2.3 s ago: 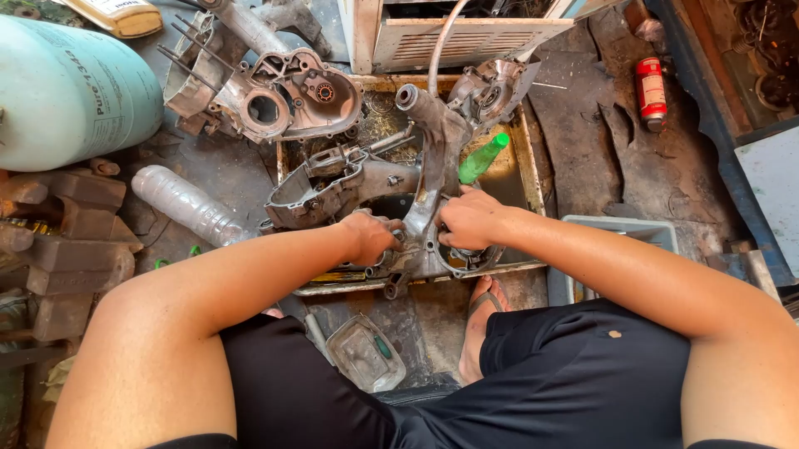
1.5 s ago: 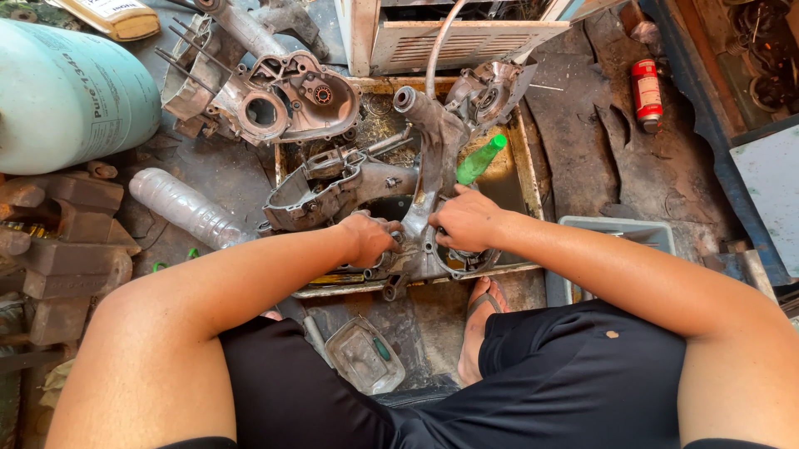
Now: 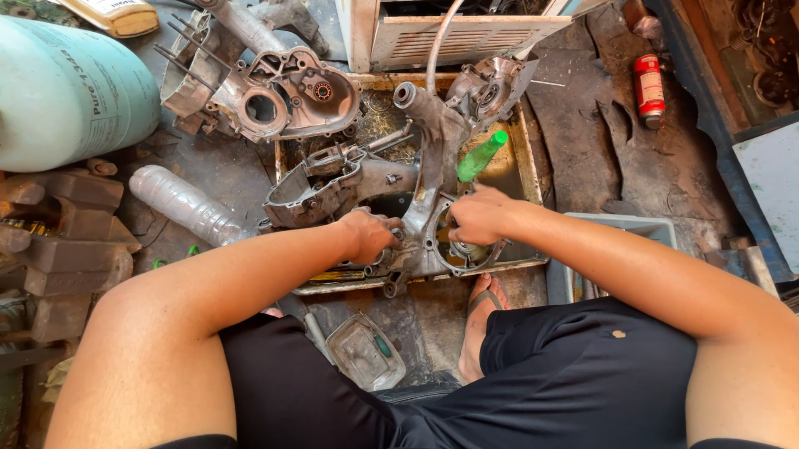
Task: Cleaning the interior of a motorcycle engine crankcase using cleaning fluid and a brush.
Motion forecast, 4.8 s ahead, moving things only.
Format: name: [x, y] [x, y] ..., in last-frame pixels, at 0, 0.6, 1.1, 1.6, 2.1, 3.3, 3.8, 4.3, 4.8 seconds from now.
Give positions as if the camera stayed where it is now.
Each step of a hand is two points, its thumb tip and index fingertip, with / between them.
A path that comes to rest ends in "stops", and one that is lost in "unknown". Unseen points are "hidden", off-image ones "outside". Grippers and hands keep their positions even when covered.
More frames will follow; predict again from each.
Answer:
right hand: [443, 238]/[461, 237] [435, 229]/[443, 231] [435, 228]/[449, 226] [444, 233]/[461, 230] [443, 232]/[461, 226] [442, 230]/[459, 225] [449, 232]/[463, 228] [444, 238]/[456, 236] [441, 227]/[455, 222]

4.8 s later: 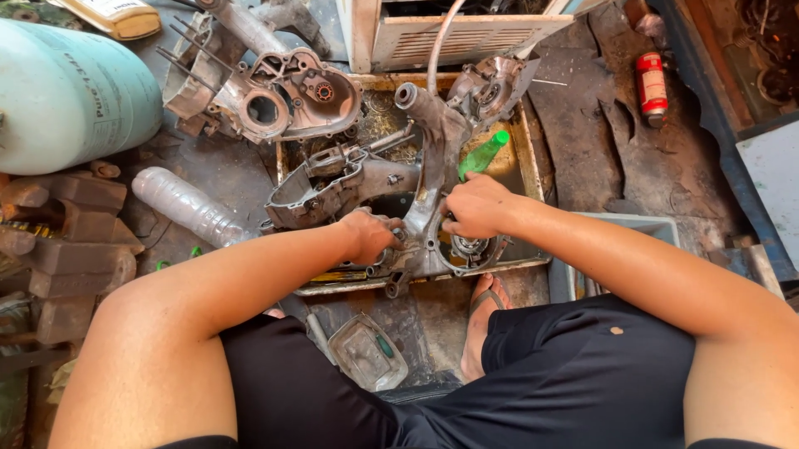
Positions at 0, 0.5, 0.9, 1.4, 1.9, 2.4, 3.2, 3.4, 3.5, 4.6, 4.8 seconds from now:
small brush with yellow and black handle: hidden hidden hidden hidden hidden hidden hidden hidden hidden [449, 244] [457, 210]
right hand: [442, 228]/[457, 222] [449, 222]/[468, 219] [444, 232]/[457, 228] [443, 228]/[462, 223] [455, 225]/[466, 224] [455, 222]/[469, 220] [453, 227]/[471, 219] [449, 223]/[469, 216] [454, 228]/[474, 223] [450, 239]/[449, 235] [442, 224]/[444, 227]

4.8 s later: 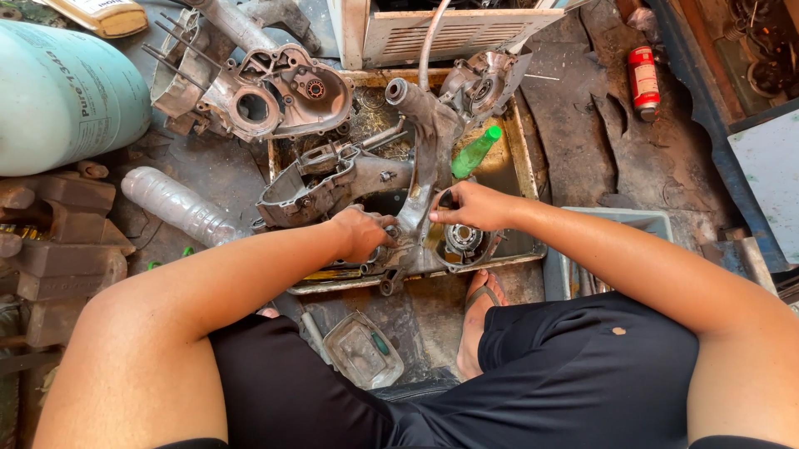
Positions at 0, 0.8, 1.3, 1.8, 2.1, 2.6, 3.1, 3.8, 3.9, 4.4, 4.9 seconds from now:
small brush with yellow and black handle: [447, 207] [440, 214] [442, 214] hidden hidden hidden hidden [444, 215] [444, 218] [451, 228] [425, 209]
left hand: [371, 253]/[392, 247] [373, 252]/[390, 248] [372, 252]/[389, 249] [371, 252]/[390, 248] [370, 253]/[388, 248] [370, 252]/[389, 248] [371, 252]/[389, 248] [370, 252]/[390, 248] [371, 252]/[391, 248] [375, 255]/[393, 247] [431, 233]/[407, 230]
right hand: [433, 221]/[435, 224] [430, 222]/[433, 228] [434, 220]/[435, 226] [438, 224]/[456, 221] [435, 221]/[443, 214] [439, 217]/[454, 212] [444, 220]/[459, 215] [437, 218]/[441, 215] [439, 224]/[440, 225] [444, 237]/[452, 240] [452, 167]/[447, 156]

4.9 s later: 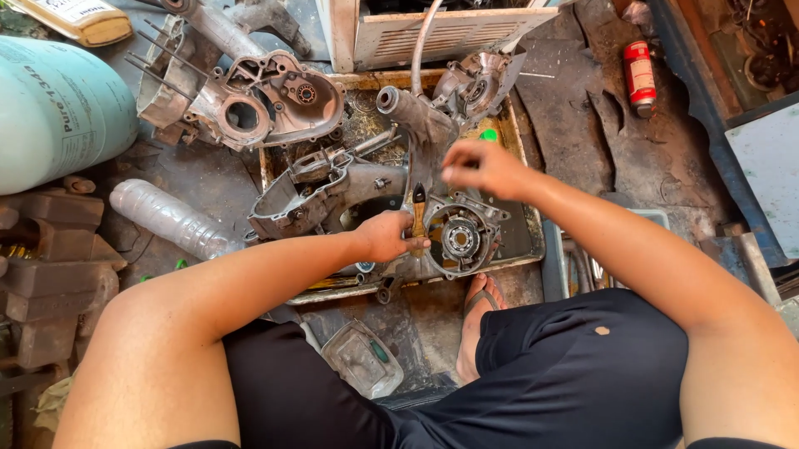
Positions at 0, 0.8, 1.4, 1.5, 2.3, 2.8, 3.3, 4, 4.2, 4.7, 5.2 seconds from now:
green plastic bottle: [483, 141] [464, 158] [482, 166] [511, 191] [584, 197] [570, 195] [550, 194] [568, 195] [571, 192] [492, 154] [462, 164]
small brush with yellow and black handle: [419, 218] [417, 222] [409, 226] [408, 228] [406, 233] [406, 233] [405, 232] [402, 230] [405, 227] stops
left hand: [427, 243]/[402, 240] [423, 244]/[403, 240] [417, 249]/[394, 244] [415, 250]/[393, 244] [412, 252]/[389, 249] [414, 256]/[390, 248] [412, 252]/[391, 247] [407, 251]/[387, 246] [410, 248]/[390, 242] [414, 244]/[391, 239] [416, 240]/[398, 239]
right hand: [445, 178]/[441, 166] [474, 155]/[479, 140] [449, 171]/[454, 133] [447, 187]/[453, 169] [526, 211]/[519, 206] [513, 210]/[508, 206] [493, 206]/[476, 200] [523, 228]/[510, 220] [523, 230]/[513, 223] [480, 164]/[480, 152] [470, 159]/[471, 146]

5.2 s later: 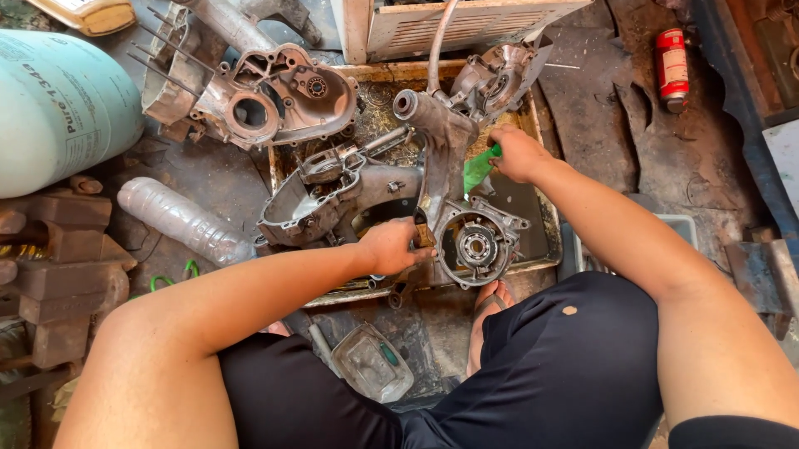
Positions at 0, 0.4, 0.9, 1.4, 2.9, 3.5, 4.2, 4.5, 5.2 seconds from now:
green plastic bottle: [481, 167] [487, 191] stops
small brush with yellow and black handle: [422, 231] [440, 218] [459, 220] [516, 186] [504, 199] [520, 196] [529, 203] [532, 201] [520, 206]
left hand: [431, 251]/[412, 248] [448, 237]/[431, 228] [462, 247]/[455, 223] [400, 286]/[404, 272] [394, 281]/[398, 272] stops
right hand: [490, 162]/[491, 148] [469, 163]/[477, 142] [455, 233]/[448, 231] [503, 197]/[519, 210] [488, 201]/[492, 199] [518, 204]/[521, 204] [524, 199]/[523, 204] [524, 200]/[527, 205] [504, 202]/[509, 199]

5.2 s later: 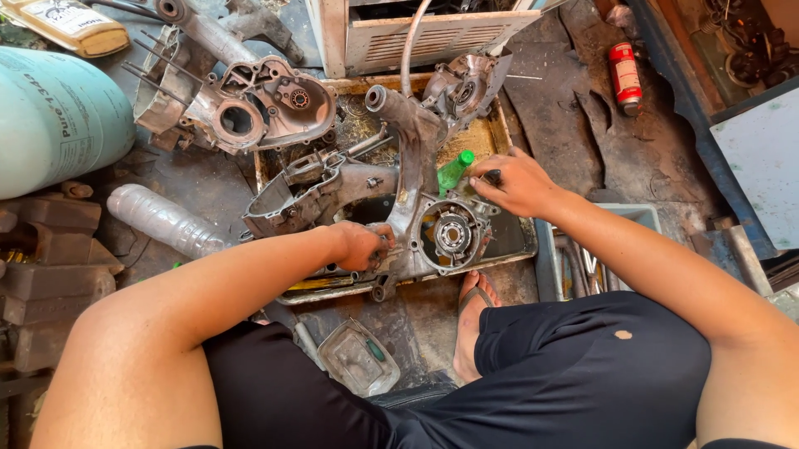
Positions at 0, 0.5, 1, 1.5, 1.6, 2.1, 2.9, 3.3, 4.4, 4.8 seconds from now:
small brush with yellow and black handle: [484, 183] [475, 181] [477, 184] [460, 201] [451, 218] [444, 218] [412, 173] [413, 170] [400, 197] [394, 208]
left hand: [376, 268]/[379, 260] [378, 266]/[379, 259] [376, 267]/[378, 260] [375, 266]/[379, 258] [378, 264]/[380, 257] [376, 266]/[379, 258] [376, 266]/[378, 259] [375, 264]/[379, 260] [346, 268]/[373, 263] [329, 269]/[373, 261]
right hand: [469, 180]/[475, 179] [464, 179]/[465, 182] [463, 182]/[469, 186] [451, 202]/[455, 206] [447, 222]/[447, 220] [439, 223]/[458, 223] [426, 200]/[424, 190] [431, 195]/[419, 185] [404, 203]/[407, 201] [395, 215]/[391, 213]

